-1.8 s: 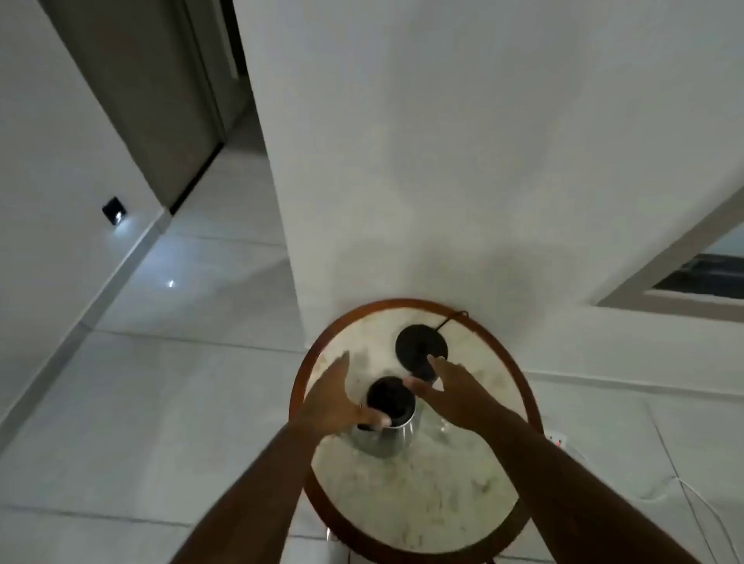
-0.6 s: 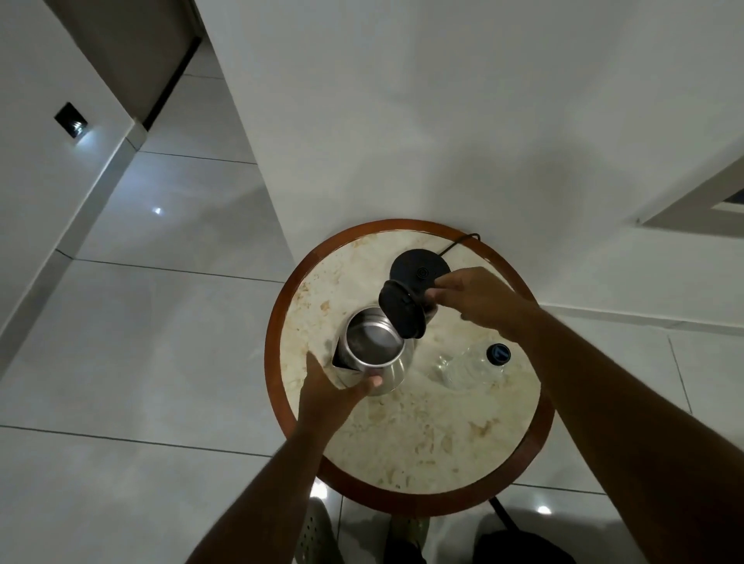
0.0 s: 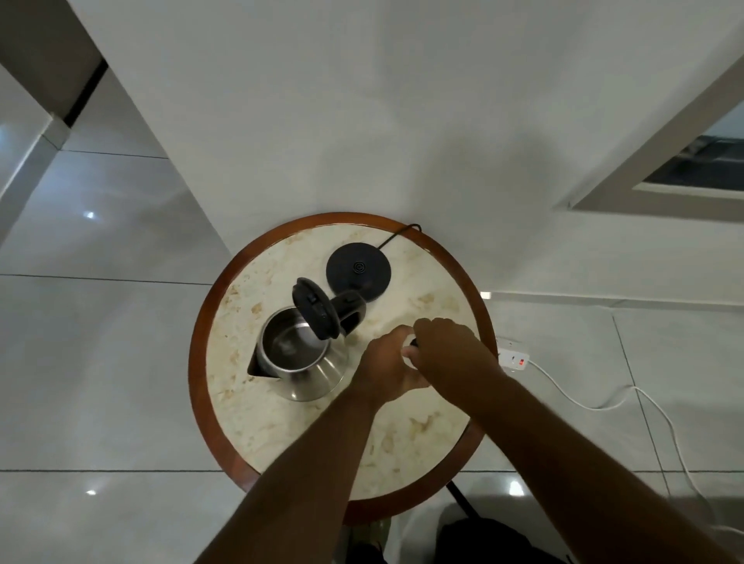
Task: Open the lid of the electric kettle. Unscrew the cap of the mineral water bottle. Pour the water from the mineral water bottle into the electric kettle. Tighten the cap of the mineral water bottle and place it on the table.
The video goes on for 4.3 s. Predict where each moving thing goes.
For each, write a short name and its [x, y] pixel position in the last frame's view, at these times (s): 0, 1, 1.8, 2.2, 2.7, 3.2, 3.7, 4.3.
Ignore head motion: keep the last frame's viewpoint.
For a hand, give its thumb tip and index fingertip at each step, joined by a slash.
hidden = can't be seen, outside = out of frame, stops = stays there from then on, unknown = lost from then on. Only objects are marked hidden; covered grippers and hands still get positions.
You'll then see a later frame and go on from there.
clear plastic water bottle: [403, 356] [405, 368] [360, 385] [349, 439] [354, 429] [358, 428] [356, 429] [406, 355]
dark bottle cap: [415, 344] [421, 385] [414, 386] [414, 386] [414, 386] [414, 386] [414, 386] [420, 384]
left hand: [431, 371]/[415, 341] [422, 388]/[405, 345] [306, 382]/[269, 327] [297, 387]/[280, 327] [296, 382]/[278, 326] [297, 381]/[275, 326] [370, 389]/[360, 384] [424, 366]/[405, 337]
right hand: [410, 343]/[417, 333] [419, 388]/[420, 387] [344, 421]/[366, 381] [326, 443]/[343, 413] [325, 433]/[346, 412] [330, 432]/[350, 407] [336, 435]/[342, 399] [418, 393]/[419, 383]

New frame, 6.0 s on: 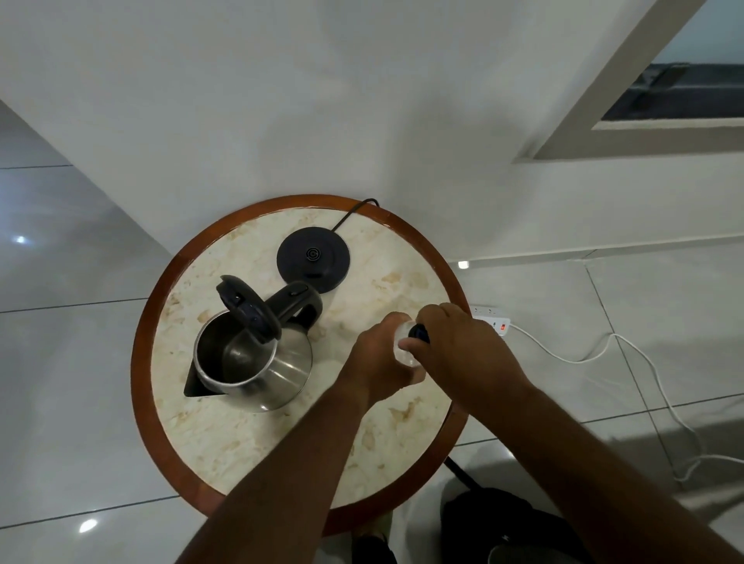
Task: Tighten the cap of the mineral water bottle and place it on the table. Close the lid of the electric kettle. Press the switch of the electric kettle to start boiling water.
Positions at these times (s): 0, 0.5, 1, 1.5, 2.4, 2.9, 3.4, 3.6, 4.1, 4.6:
steel electric kettle with black lid: [256, 355] [258, 360] [268, 356] [275, 343] [315, 233] stops
clear plastic water bottle: [403, 348] [385, 354] stops
left hand: [430, 364]/[416, 327] [265, 432]/[212, 380] [249, 397]/[208, 336] [271, 370]/[231, 302] [323, 227]/[292, 168] [318, 217]/[289, 166] [301, 202]/[293, 172] stops
right hand: [404, 332]/[422, 330] [240, 279]/[295, 252] [213, 342]/[260, 290] [295, 318]/[296, 311] [349, 222]/[382, 186] [347, 196]/[359, 197] [337, 199]/[355, 204] [337, 197]/[354, 199] stops

